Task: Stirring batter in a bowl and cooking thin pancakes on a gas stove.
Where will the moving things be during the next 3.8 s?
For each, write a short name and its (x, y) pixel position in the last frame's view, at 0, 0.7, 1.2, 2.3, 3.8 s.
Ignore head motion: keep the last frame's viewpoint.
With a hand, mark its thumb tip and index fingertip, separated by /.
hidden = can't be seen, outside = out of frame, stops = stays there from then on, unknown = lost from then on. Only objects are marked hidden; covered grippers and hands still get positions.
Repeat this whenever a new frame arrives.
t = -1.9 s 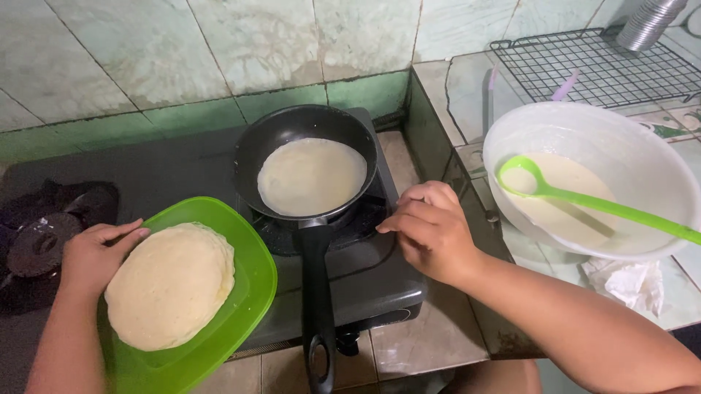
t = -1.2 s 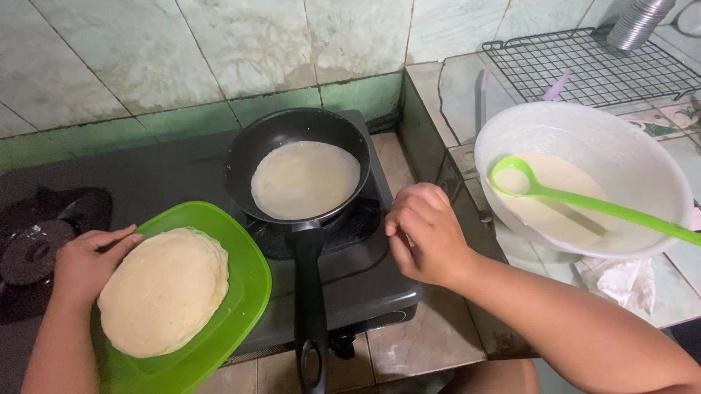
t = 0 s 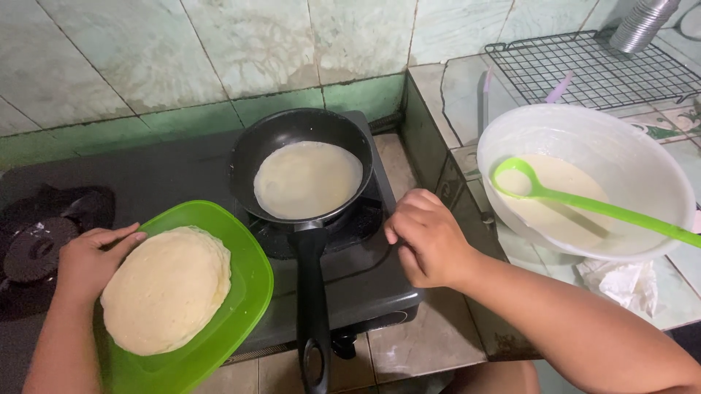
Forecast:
green plastic ladle: (589, 205) (589, 205) (599, 199) (628, 149) (672, 155)
left hand: (141, 237)/(134, 224) (127, 228)/(124, 225) (162, 333)/(150, 332) (548, 243)/(468, 159) (557, 245)/(498, 151)
right hand: (410, 245)/(397, 238) (398, 230)/(404, 225) (600, 187)/(608, 171) (675, 158)/(663, 156) outside

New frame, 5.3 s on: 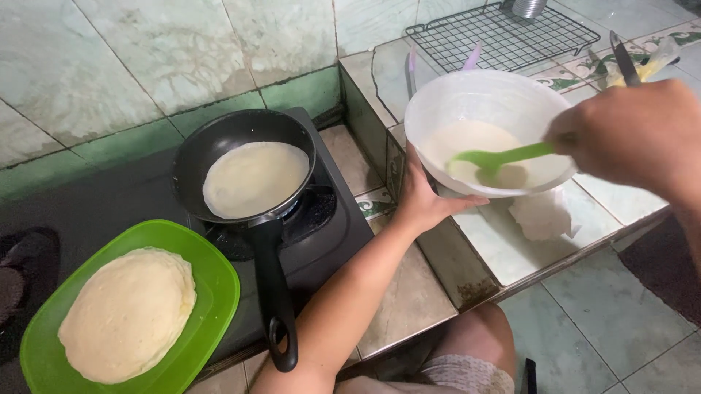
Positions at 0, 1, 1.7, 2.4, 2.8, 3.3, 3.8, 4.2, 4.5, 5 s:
green plastic ladle: (539, 150) (540, 137) (555, 134) (557, 148) (544, 122) (576, 138) (542, 127) (579, 134) (540, 116) (526, 112)
white plastic mixing bowl: (492, 134) (491, 134) (493, 133) (490, 132) (493, 131) (506, 136) (512, 138) (513, 139) (511, 138) (489, 135)
left hand: (483, 200)/(418, 127) (482, 201)/(426, 134) (484, 201)/(426, 132) (480, 200)/(417, 132) (479, 196)/(421, 135) (479, 198)/(421, 140) (479, 200)/(430, 145) (478, 198)/(429, 135) (478, 196)/(434, 140) (464, 189)/(418, 145)
right hand: (561, 140)/(555, 141) (568, 121)/(571, 118) (590, 126)/(589, 128) (572, 145)/(573, 145) (572, 121)/(569, 124) (592, 132)/(596, 126) (574, 121)/(562, 128) (610, 127)/(598, 133) (576, 114)/(565, 120) (561, 102)/(562, 114)

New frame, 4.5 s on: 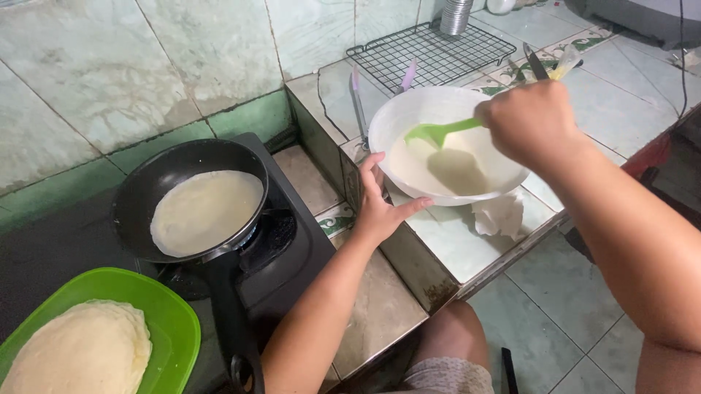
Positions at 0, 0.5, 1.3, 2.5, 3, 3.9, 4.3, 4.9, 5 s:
green plastic ladle: (473, 123) (460, 120) (458, 135) (438, 108) (470, 131) (466, 130) (451, 146) (448, 122) (440, 133)
white plastic mixing bowl: (450, 146) (430, 145) stops
left hand: (428, 201)/(383, 153) (415, 196)/(368, 159) (424, 198)/(354, 150) stops
right hand: (502, 119)/(494, 125) (488, 110)/(490, 120) (477, 135)/(478, 128) (452, 109)/(454, 111) (498, 117)/(502, 129) (495, 122)/(497, 123) (460, 144)/(459, 139) (477, 118)/(482, 126) (470, 120)/(474, 128)

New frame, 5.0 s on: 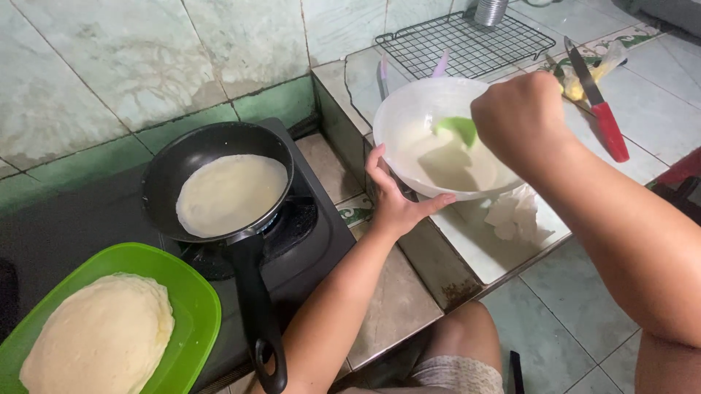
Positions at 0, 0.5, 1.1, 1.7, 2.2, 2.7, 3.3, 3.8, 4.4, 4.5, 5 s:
green plastic ladle: (469, 128) (479, 148) (492, 120) (489, 128) (511, 150) (487, 122) (481, 149) (508, 155) (526, 156) (526, 152) (489, 142)
left hand: (449, 196)/(384, 144) (447, 197)/(382, 144) (447, 196)/(384, 145) (445, 197)/(385, 146) (445, 197)/(385, 145) (444, 196)/(384, 144) (444, 195)/(383, 144) (411, 172)/(373, 141) (422, 159)/(405, 136) (418, 159)/(400, 140) (413, 160)/(402, 127)
right hand: (501, 116)/(505, 124) (496, 141)/(495, 137) (520, 130)/(527, 122) (516, 130)/(507, 133) (540, 139)/(522, 142) (518, 121)/(522, 128) (497, 148)/(494, 148) (528, 160)/(512, 127) (583, 125)/(568, 128) (577, 127)/(564, 129) (526, 128)/(518, 129)

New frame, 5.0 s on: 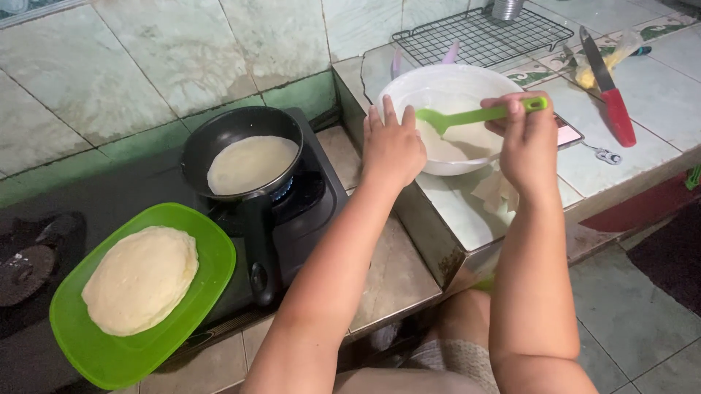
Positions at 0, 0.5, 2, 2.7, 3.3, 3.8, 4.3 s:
green plastic ladle: (482, 114) (497, 118) (532, 94) (486, 114) (485, 107) (531, 124) (515, 110)
left hand: (416, 135)/(406, 104) (415, 137)/(412, 108) (427, 131)/(409, 91) (427, 131)/(416, 97) (428, 134)/(419, 102) (428, 132)/(420, 100) (424, 130)/(409, 99)
right hand: (515, 98)/(510, 101) (533, 99)/(532, 103) (582, 82)/(582, 84) (520, 90)/(521, 96) (508, 91)/(516, 98) (570, 88)/(573, 95) (562, 89)/(571, 94)

